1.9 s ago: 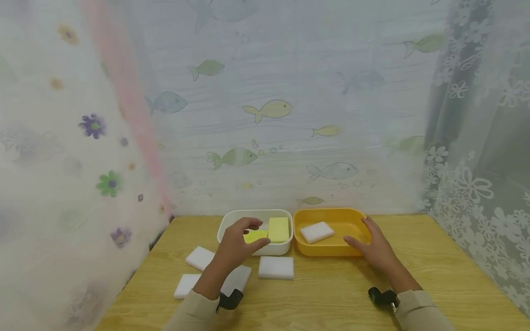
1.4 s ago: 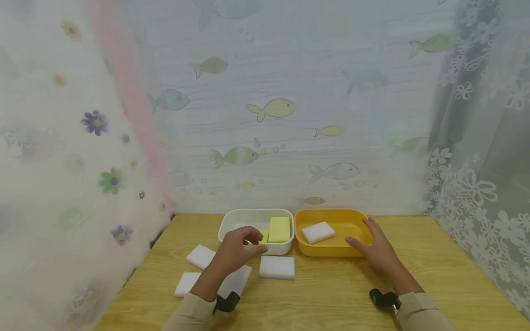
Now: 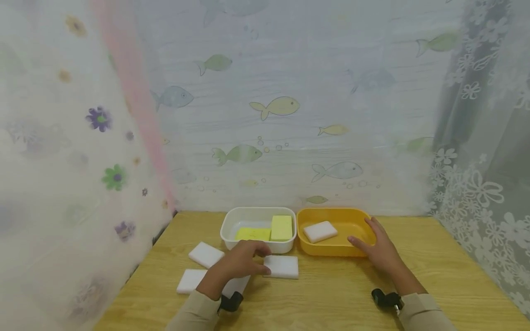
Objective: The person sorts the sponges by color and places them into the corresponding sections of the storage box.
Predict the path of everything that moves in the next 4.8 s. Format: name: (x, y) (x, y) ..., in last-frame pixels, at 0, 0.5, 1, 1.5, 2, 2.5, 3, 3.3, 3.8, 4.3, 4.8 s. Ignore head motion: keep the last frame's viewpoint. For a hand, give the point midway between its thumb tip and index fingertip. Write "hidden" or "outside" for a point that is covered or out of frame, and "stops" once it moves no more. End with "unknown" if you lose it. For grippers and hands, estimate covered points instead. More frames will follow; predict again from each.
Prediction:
white rectangular sponge: (281, 267) (286, 269) (287, 270) (291, 274) (294, 276) (297, 270) (303, 259) (308, 254) (313, 244) (320, 235) (323, 231)
left hand: (269, 264) (273, 268) (273, 271) (277, 273) (278, 275) (282, 271) (288, 261) (292, 255) (297, 247) (305, 239) (309, 235)

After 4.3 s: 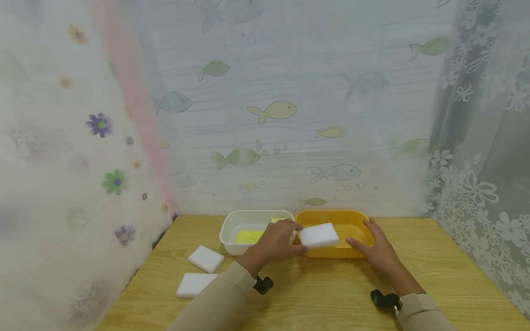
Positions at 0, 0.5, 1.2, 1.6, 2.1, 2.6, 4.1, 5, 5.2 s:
white rectangular sponge: (319, 236) (322, 233) (325, 233) (330, 236) (328, 239) (328, 241) stops
left hand: (303, 240) (308, 237) (312, 237) (314, 244) (309, 244) (309, 244) (236, 226) (197, 246) (197, 250)

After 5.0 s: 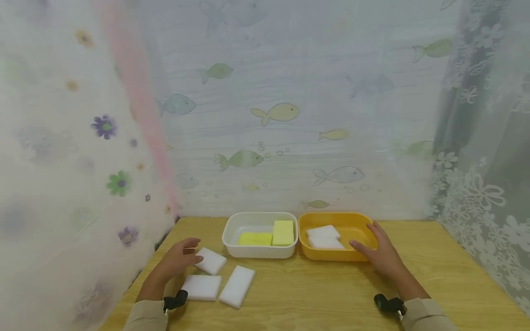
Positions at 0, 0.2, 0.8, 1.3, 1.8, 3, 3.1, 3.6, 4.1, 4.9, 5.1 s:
white rectangular sponge: (210, 261) (209, 260) (210, 261) (209, 260) (205, 258) (209, 235) (210, 233) (218, 228) (233, 222) (260, 217) (266, 217)
left hand: (200, 248) (199, 251) (199, 258) (200, 263) (194, 260) (199, 240) (200, 240) (209, 236) (225, 230) (251, 225) (257, 225)

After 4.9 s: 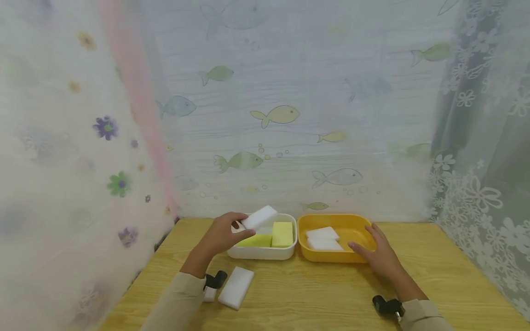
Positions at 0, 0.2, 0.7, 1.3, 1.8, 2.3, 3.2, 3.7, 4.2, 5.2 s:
white rectangular sponge: (259, 218) (266, 218) (280, 219) (296, 216) (308, 218) (317, 221) (323, 223) (323, 225) (321, 228) (318, 231)
left hand: (250, 226) (256, 226) (269, 225) (284, 221) (295, 223) (304, 226) (310, 225) (310, 227) (310, 228) (305, 225)

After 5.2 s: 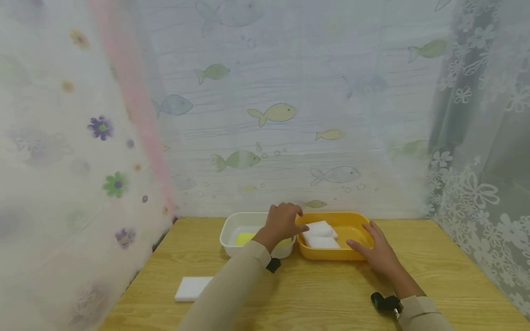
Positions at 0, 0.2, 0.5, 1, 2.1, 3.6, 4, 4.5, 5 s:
white rectangular sponge: (234, 286) (234, 286) (234, 286) (234, 286) (234, 286) (249, 281) (266, 280) (274, 282) (278, 290)
left hand: (303, 223) (301, 223) (287, 224) (272, 229) (243, 256) (244, 284) (252, 289) (261, 289) (266, 294)

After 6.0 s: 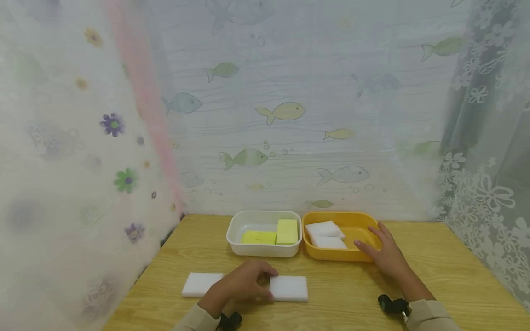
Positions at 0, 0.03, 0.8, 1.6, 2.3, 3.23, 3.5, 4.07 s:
white rectangular sponge: (288, 288) (288, 288) (297, 275) (311, 254) (324, 240) stops
left hand: (274, 287) (274, 287) (282, 274) (298, 254) (312, 241) (317, 240) stops

